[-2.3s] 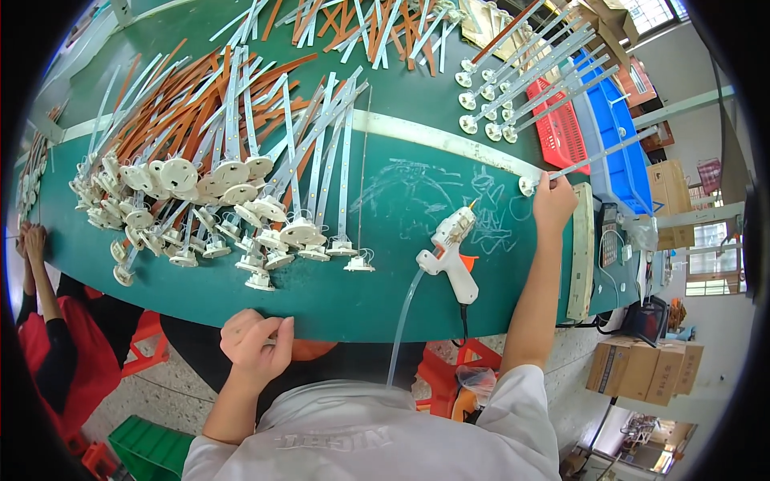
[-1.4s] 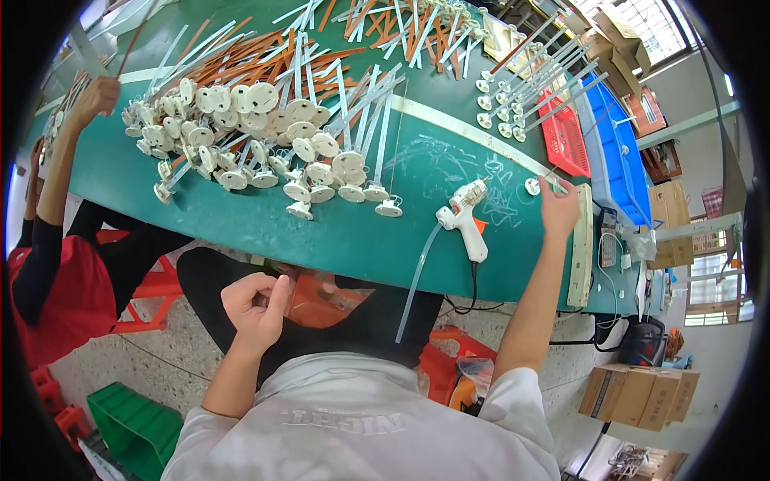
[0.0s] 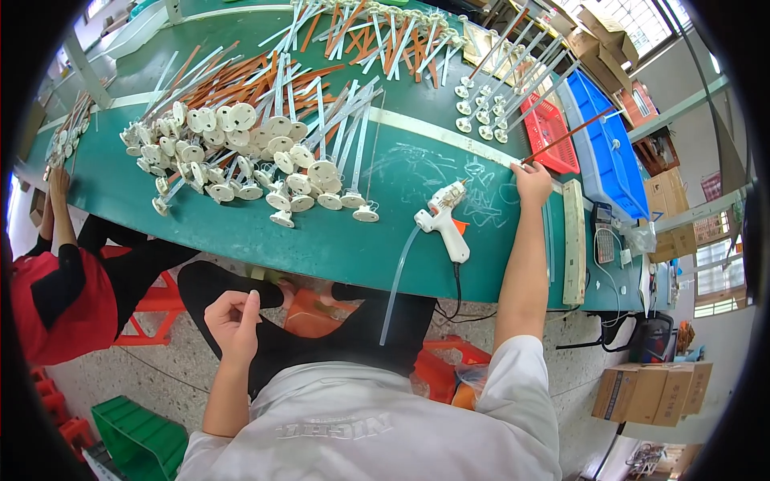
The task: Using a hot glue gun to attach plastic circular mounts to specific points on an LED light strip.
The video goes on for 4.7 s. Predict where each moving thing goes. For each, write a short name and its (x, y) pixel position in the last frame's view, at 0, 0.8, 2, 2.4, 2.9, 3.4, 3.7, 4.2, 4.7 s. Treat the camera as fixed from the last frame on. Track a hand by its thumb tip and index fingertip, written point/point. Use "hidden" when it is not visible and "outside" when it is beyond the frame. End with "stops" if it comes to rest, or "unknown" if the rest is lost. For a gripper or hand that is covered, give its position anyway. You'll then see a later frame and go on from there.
LED strip with round white mount: (565, 136) (545, 148) stops
LED strip with round white mount: (374, 154) (374, 154) (443, 244) (450, 269) (434, 253) (444, 245) (450, 248) (449, 243) (439, 252)
left hand: (256, 293)/(257, 306) (295, 292)/(294, 307) (342, 327)/(318, 286) (345, 337)/(317, 297) (326, 330)/(326, 286) (325, 325)/(334, 293) (346, 328)/(327, 293) (337, 323)/(321, 280) (331, 324)/(316, 282)
right hand: (518, 166)/(539, 164) (427, 168)/(439, 180) (431, 260)/(432, 242) (355, 305)/(356, 298) (344, 324)/(347, 300) (363, 287)/(364, 278) (371, 282)/(372, 279) (361, 283)/(364, 265) (359, 288)/(365, 274)

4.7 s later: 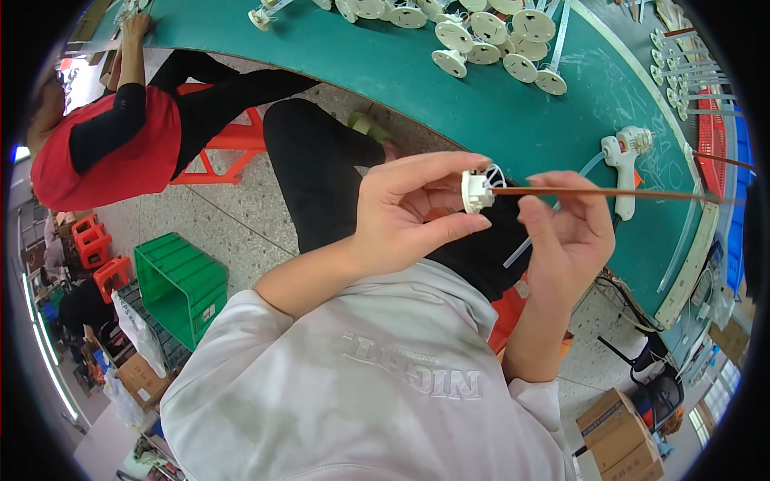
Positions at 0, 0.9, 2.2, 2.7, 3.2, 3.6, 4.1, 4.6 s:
white hot glue gun: (624, 156) (624, 156) (681, 209) (561, 277) (537, 266) stops
LED strip with round white mount: (602, 191) (602, 199) (578, 111) (592, 145) (587, 158) (587, 165) (584, 168) (581, 165)
left hand: (479, 226)/(486, 161) (473, 242)/(492, 186) (430, 188)/(442, 143) (436, 197)/(442, 125) (442, 211)/(442, 128) (450, 218)/(453, 135) stops
right hand: (537, 194)/(554, 180) (530, 221)/(538, 193) (672, 240)/(672, 193) (535, 299)/(539, 265) (506, 279)/(504, 254) (506, 275)/(507, 251) (507, 273)/(506, 257) (504, 275)/(506, 260)

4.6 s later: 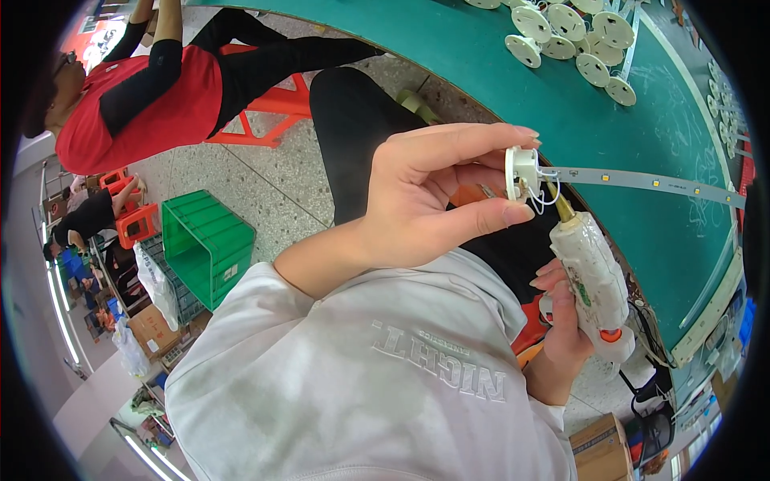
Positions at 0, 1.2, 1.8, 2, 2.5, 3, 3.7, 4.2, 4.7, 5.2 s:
white hot glue gun: (590, 279) (589, 287) (586, 289) (586, 292) (583, 301) (583, 284) (586, 298) (579, 293) stops
LED strip with round white mount: (635, 180) (651, 200) (672, 220) (674, 223) (661, 243) (657, 193) (663, 250) (668, 250) (680, 260) (696, 268)
left hand: (514, 216)/(530, 130) (516, 203)/(535, 132) (508, 176)/(543, 143) (497, 157)/(547, 157) (480, 133)/(547, 173) (476, 112)/(543, 164) (470, 123)/(549, 177) (474, 127)/(553, 177) (488, 134)/(553, 186) (503, 161)/(545, 155)
right hand: (550, 281)/(554, 266) (550, 290)/(552, 280) (558, 292)/(579, 268) (553, 297)/(564, 280) (547, 310)/(562, 287) (547, 292)/(561, 273) (554, 306)/(564, 293) (554, 307)/(576, 277) (555, 304)/(578, 279) (552, 298)/(580, 276)

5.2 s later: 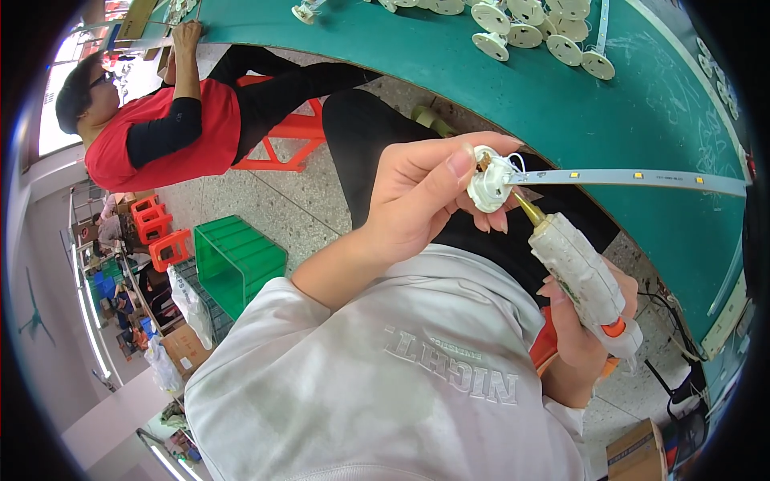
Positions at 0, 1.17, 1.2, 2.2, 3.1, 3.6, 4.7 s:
white hot glue gun: (580, 277) (707, 172) stops
LED strip with round white mount: (603, 26) (603, 26) (603, 26) (603, 26) (607, 14) (678, 213) (612, 115)
left hand: (463, 149)/(515, 140) (569, 187)/(593, 135) (562, 177)/(583, 130) (468, 131)/(462, 145) (457, 150)/(453, 165) (516, 199)/(523, 169) (488, 177)/(485, 110)
right hand: (556, 290)/(579, 263) (655, 194)/(659, 191) (690, 184)/(691, 183) unknown

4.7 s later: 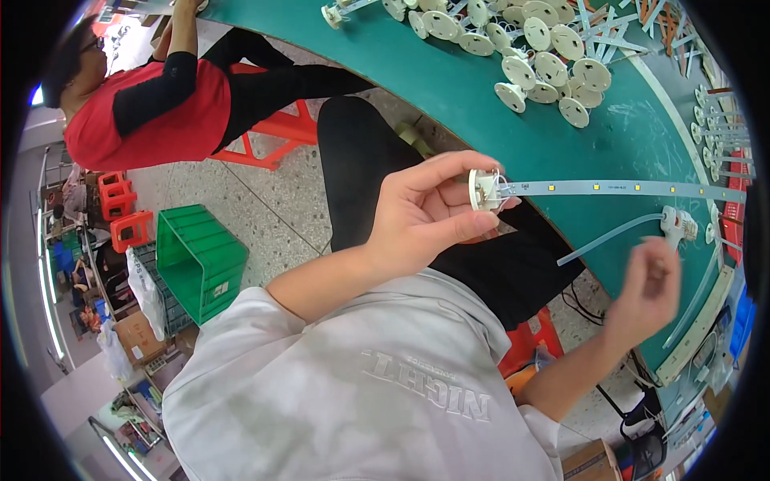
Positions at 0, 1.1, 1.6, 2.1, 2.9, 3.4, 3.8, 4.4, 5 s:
white hot glue gun: (677, 226) (677, 228) (581, 301) (558, 294) (553, 289) (551, 291) (553, 292) (551, 293) (546, 295)
LED strip with round white mount: (614, 188) (632, 166) (631, 190) (593, 199) (591, 196) (595, 199) (602, 202) (604, 207) (601, 201)
left hand: (496, 222)/(504, 160) (468, 208)/(475, 154) (497, 222)/(495, 140) (486, 247)/(494, 162) (498, 234)/(497, 167) (492, 241)/(497, 172) (491, 241)/(498, 174) (487, 246)/(494, 164) (481, 205)/(499, 164)
right hand: (638, 254)/(653, 240) (676, 259)/(690, 239) (553, 323)/(552, 311) (525, 314)/(527, 282) (517, 307)/(519, 285) (517, 308)/(519, 287) (519, 310)/(523, 287) (516, 311)/(521, 290) (510, 316)/(521, 289)

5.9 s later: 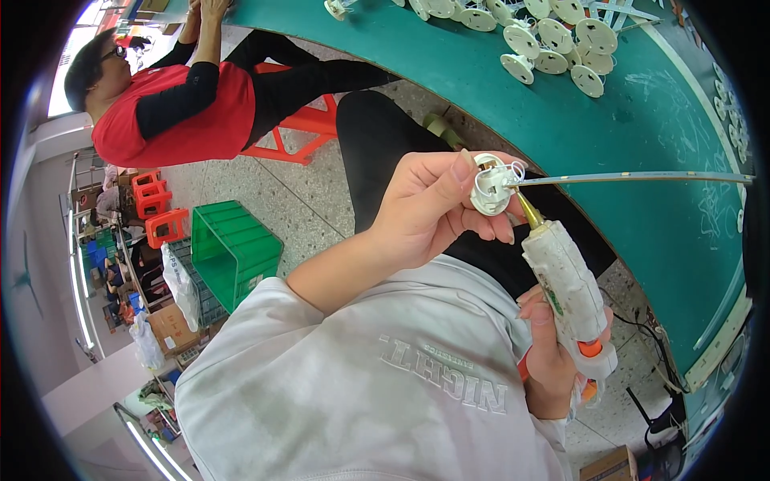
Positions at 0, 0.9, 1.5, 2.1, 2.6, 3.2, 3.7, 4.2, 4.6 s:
white hot glue gun: (565, 286) (689, 247) (713, 172) stops
LED strip with round white mount: (620, 177) (522, 76) (671, 134) hidden hidden hidden hidden hidden hidden
LED strip with round white mount: hidden hidden hidden hidden hidden (610, 5) (639, 25) (705, 144) (698, 167)
left hand: (461, 155)/(519, 165) (429, 113)/(471, 128) (476, 133)/(506, 112) (489, 171)/(503, 157) (481, 168)/(479, 173) (490, 187)/(488, 191) (530, 184)/(526, 186) (560, 163)/(560, 82) (551, 204)/(557, 129)
right hand: (528, 308)/(538, 285) (666, 243)/(679, 218) (647, 196)/(667, 164) unknown

